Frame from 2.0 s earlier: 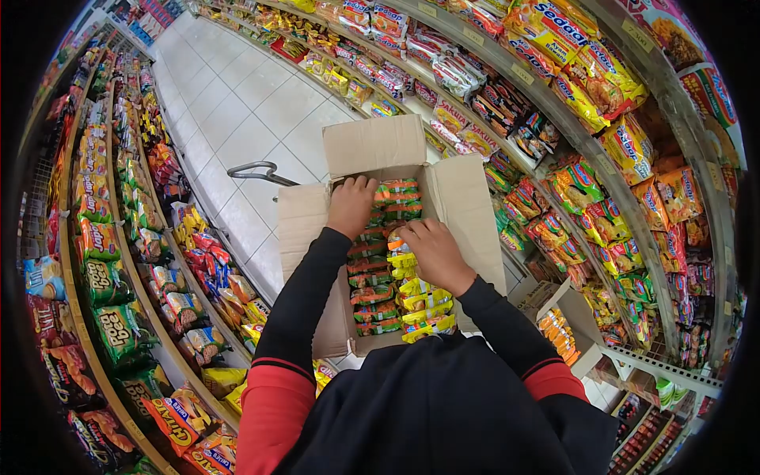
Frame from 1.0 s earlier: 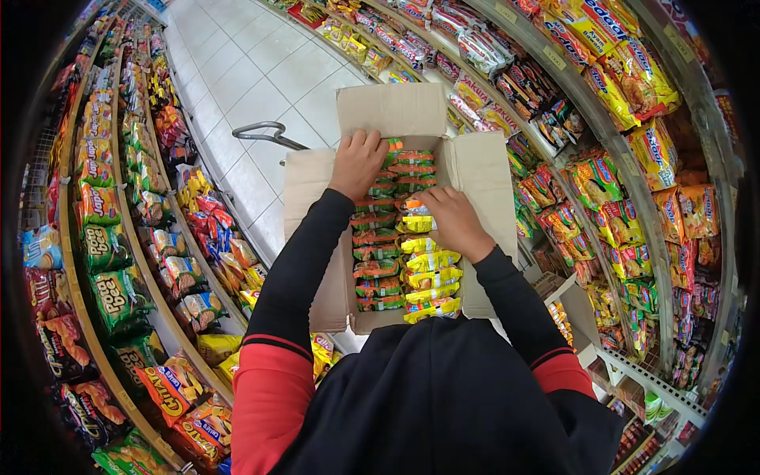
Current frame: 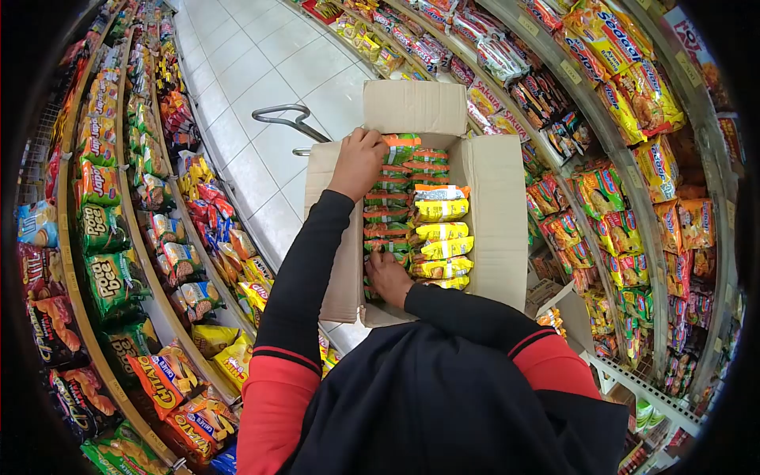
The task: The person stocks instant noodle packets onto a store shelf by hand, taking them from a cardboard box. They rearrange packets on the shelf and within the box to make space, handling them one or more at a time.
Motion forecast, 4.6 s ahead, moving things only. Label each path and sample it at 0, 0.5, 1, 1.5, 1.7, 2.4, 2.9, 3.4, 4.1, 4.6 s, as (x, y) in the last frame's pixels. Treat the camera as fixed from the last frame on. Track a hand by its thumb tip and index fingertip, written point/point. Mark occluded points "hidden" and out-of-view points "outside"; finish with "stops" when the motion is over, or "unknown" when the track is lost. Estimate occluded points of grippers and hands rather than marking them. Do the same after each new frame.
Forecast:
green and orange noodle packet: (399, 145) (399, 145) (399, 146) (399, 146) (400, 146) (406, 147) (404, 148) (399, 144) (391, 144) (388, 157)
white and orange noodle packet: (441, 192) (441, 192) (437, 204) (434, 203) (439, 205) (413, 214) (395, 229) (395, 238) (395, 249) (395, 249)
bunch of yellow noodle packets: (442, 220) (442, 220) (429, 229) (421, 230) (425, 231) (401, 238) (385, 253) (388, 263) (392, 276) (392, 276)
bunch of yellow noodle packets: (443, 258) (443, 258) (429, 263) (423, 262) (425, 264) (400, 280) (379, 293) (391, 305) stops
left hand: (376, 160)/(383, 153) (379, 161)/(385, 155) (381, 162)/(386, 152) (383, 161)/(386, 153) (382, 161)/(386, 153) (382, 163)/(388, 155) (385, 169)/(389, 154) (407, 184)/(390, 152) (405, 195)/(428, 164) (395, 189)/(382, 158)
right hand: (375, 278)/(374, 266) (429, 218)/(425, 186) (452, 278)/(416, 227) (440, 272)/(414, 228) (440, 277)/(418, 230) (420, 289)/(390, 247) (395, 308)/(374, 257) (408, 295)/(396, 281) (416, 163)/(419, 164) (397, 165)/(394, 155)

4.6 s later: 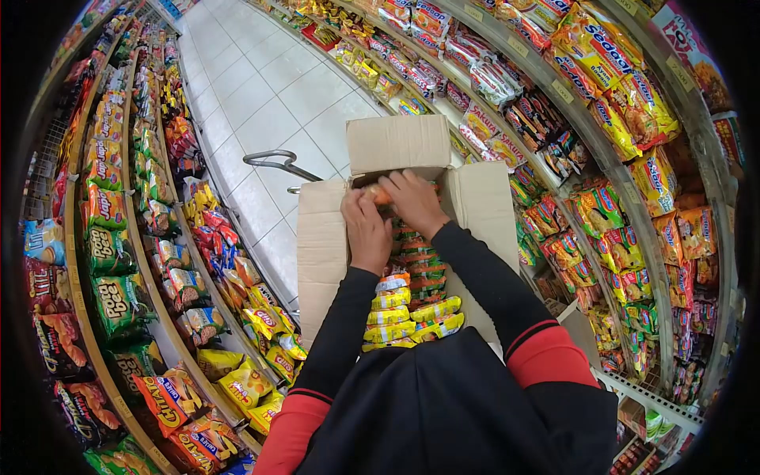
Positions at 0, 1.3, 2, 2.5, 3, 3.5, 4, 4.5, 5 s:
green and orange noodle packet: (380, 194) (429, 176) (420, 179) stops
green and orange noodle packet: hidden hidden hidden hidden hidden (370, 197) (416, 201) (419, 215) (419, 213)
left hand: (390, 223)/(375, 193) (394, 190)/(417, 182) (374, 175)/(385, 170) (421, 208)/(403, 183) (384, 216)/(379, 204) (380, 221)/(376, 214) (416, 224)/(421, 206) (374, 232)/(373, 224) (375, 226)/(372, 221)
right hand: (392, 199)/(388, 189) (379, 208)/(382, 204) (435, 201)/(429, 186) (434, 207)/(431, 189) (434, 200)/(424, 172) (437, 198)/(430, 174) (459, 198)/(449, 170) (447, 231)/(448, 216) (453, 251)/(454, 240)

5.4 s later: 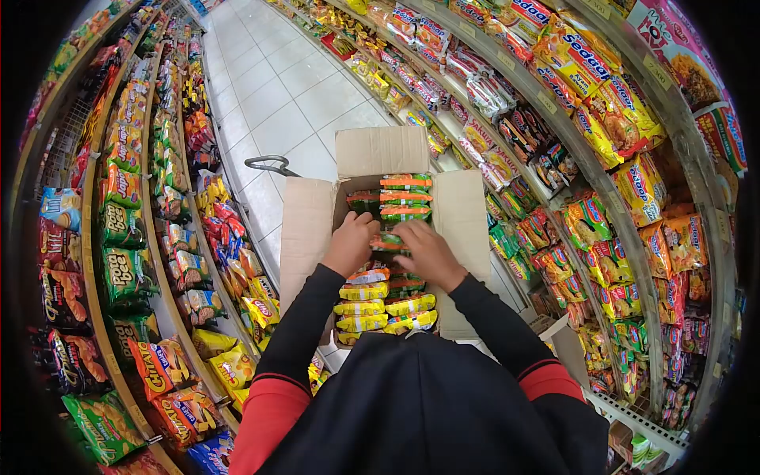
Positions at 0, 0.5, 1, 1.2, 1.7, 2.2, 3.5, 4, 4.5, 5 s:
green and orange noodle packet: (386, 242) (395, 232) (404, 230) stops
green and orange noodle packet: hidden (362, 238) (368, 243) (371, 244) (378, 250) hidden (400, 248) stops
green and orange noodle packet: hidden hidden hidden hidden (353, 250) (353, 250) (389, 265) (408, 265) stops
green and orange noodle packet: (362, 198) (362, 198) (362, 198) (362, 198) (362, 198) (362, 198) (362, 198) (351, 207) (335, 221) (395, 293)
left hand: (366, 242)/(373, 234) (382, 292)/(372, 266) (380, 297)/(371, 270) (370, 304)/(367, 273) (376, 306)/(370, 273) (381, 309)/(371, 277) (379, 306)/(370, 275) (380, 306)/(366, 279) (379, 306)/(371, 278) (361, 295)/(369, 271)
right hand: (401, 254)/(398, 234) (413, 235)/(409, 221) (356, 230)/(351, 223) (356, 239)/(360, 239) (397, 255)/(395, 241) (360, 249)/(357, 233) (399, 265)/(393, 253) (355, 203)/(361, 196) (365, 220)/(354, 205) (411, 293)/(407, 286)

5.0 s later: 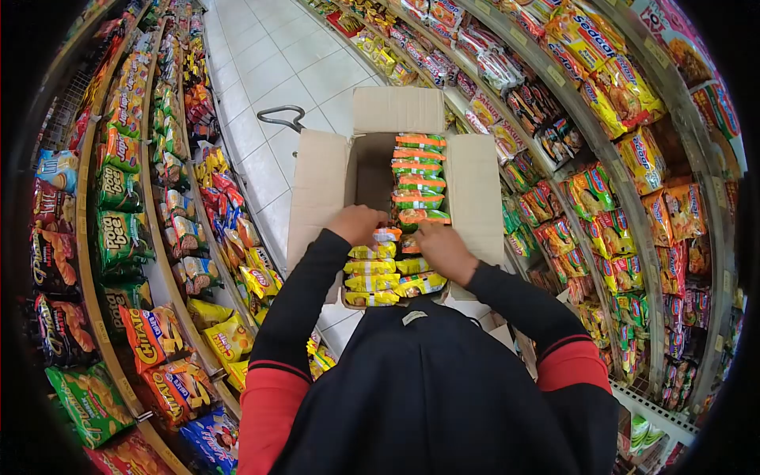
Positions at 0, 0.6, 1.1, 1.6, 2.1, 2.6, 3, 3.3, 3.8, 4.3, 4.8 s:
white and orange noodle packet: (386, 235) (366, 234) (347, 222) (253, 263) (252, 294) (320, 288) (320, 293) (317, 290) (320, 292) (309, 285) (296, 289)
bunch of yellow noodle packets: (370, 258) (370, 258) (370, 258) (361, 256) (365, 245) (358, 229) (354, 208) (352, 169) (356, 171) stops
bunch of yellow noodle packets: (372, 290) (372, 290) (372, 290) (372, 290) (372, 290) (372, 290) (372, 290) (372, 290) (372, 290) (372, 290) (358, 274)
left hand: (374, 249)/(382, 224) (366, 261)/(359, 247) (348, 248)/(325, 208) (247, 278)/(249, 242) (251, 302)/(274, 266) (321, 273)/(348, 268) (313, 280)/(341, 274) (304, 280)/(334, 274) (307, 282)/(336, 278) (292, 274)/(330, 268) (275, 276)/(313, 261)
right hand: (427, 246)/(423, 239) (378, 246)/(370, 224) (370, 214)/(373, 211) (371, 272)/(359, 233) (373, 264)/(365, 232) (368, 251)/(373, 227) (368, 225)/(367, 191) (367, 179)/(365, 159) (365, 165)/(366, 157) (374, 284)/(359, 253) (374, 292)/(356, 258)

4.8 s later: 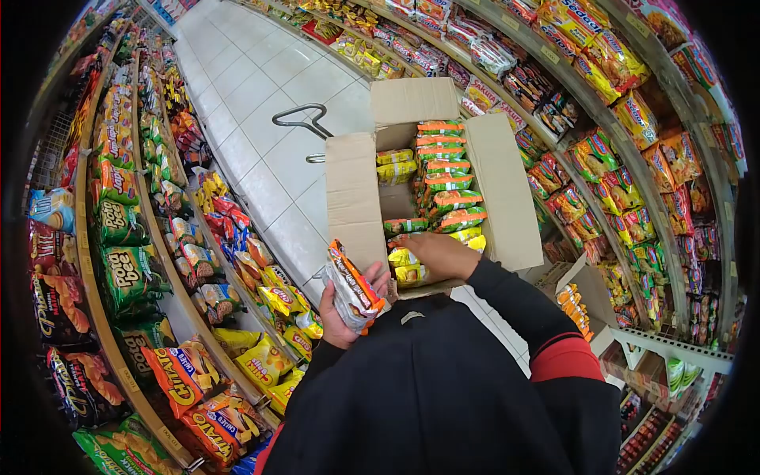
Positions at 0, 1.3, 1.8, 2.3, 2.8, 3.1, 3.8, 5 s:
white and orange noodle packet: (354, 289) (358, 286) (358, 284) (361, 281) (350, 271) (360, 280) (367, 282) (368, 282)
bunch of yellow noodle packets: (407, 265) (392, 180) (400, 178) (397, 188) stops
bunch of yellow noodle packets: (469, 240) (469, 240) (469, 240) (448, 260) (440, 186) (398, 148) (383, 153) (398, 144)
left hand: (326, 280)/(359, 260) (333, 278)/(370, 263) (335, 276)/(368, 263) (337, 273)/(371, 252) (323, 269)/(348, 252) (341, 277)/(365, 246) (352, 279)/(372, 249) (352, 277)/(377, 250)
right hand: (425, 280)/(402, 249) (390, 188)/(390, 178) (388, 189)/(390, 173) (468, 257)/(463, 246) (451, 208)/(462, 156) (414, 164)/(412, 129) (396, 154)/(383, 135) (447, 257)/(448, 255)

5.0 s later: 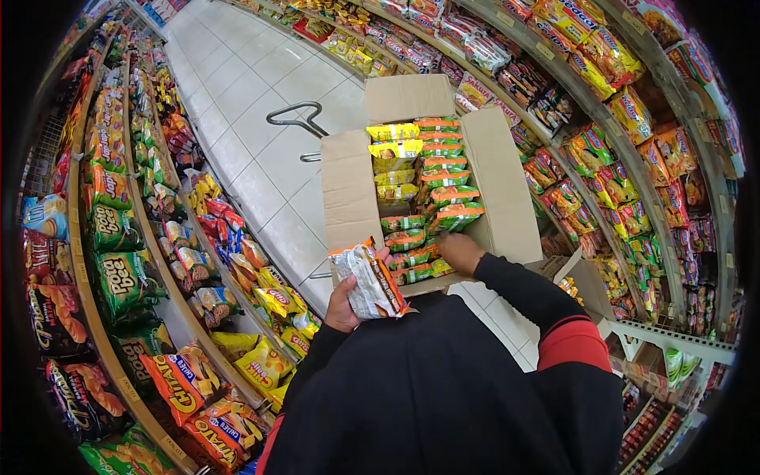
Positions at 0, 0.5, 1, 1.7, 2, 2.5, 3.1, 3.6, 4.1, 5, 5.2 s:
white and orange noodle packet: (369, 281) (368, 280) (430, 221) (423, 217) (420, 215) (423, 218) (388, 234) (340, 258) (341, 259) (350, 244) (347, 246)
yellow noodle packet: (441, 267) (441, 267) hidden hidden hidden hidden (445, 265) (427, 199) (395, 164) (401, 173) (401, 173)
left hand: (354, 276)/(376, 248) (351, 276)/(377, 249) (418, 205)/(432, 199) unknown
right hand: (445, 253)/(447, 252) (438, 250)/(439, 246) (435, 247)/(430, 240) (472, 236)/(478, 231) (451, 247)/(454, 247) (440, 258)/(445, 258) (455, 263)/(460, 255) (436, 190)/(444, 179) (406, 157)/(412, 158) (399, 235)/(391, 215) (400, 239)/(398, 231)

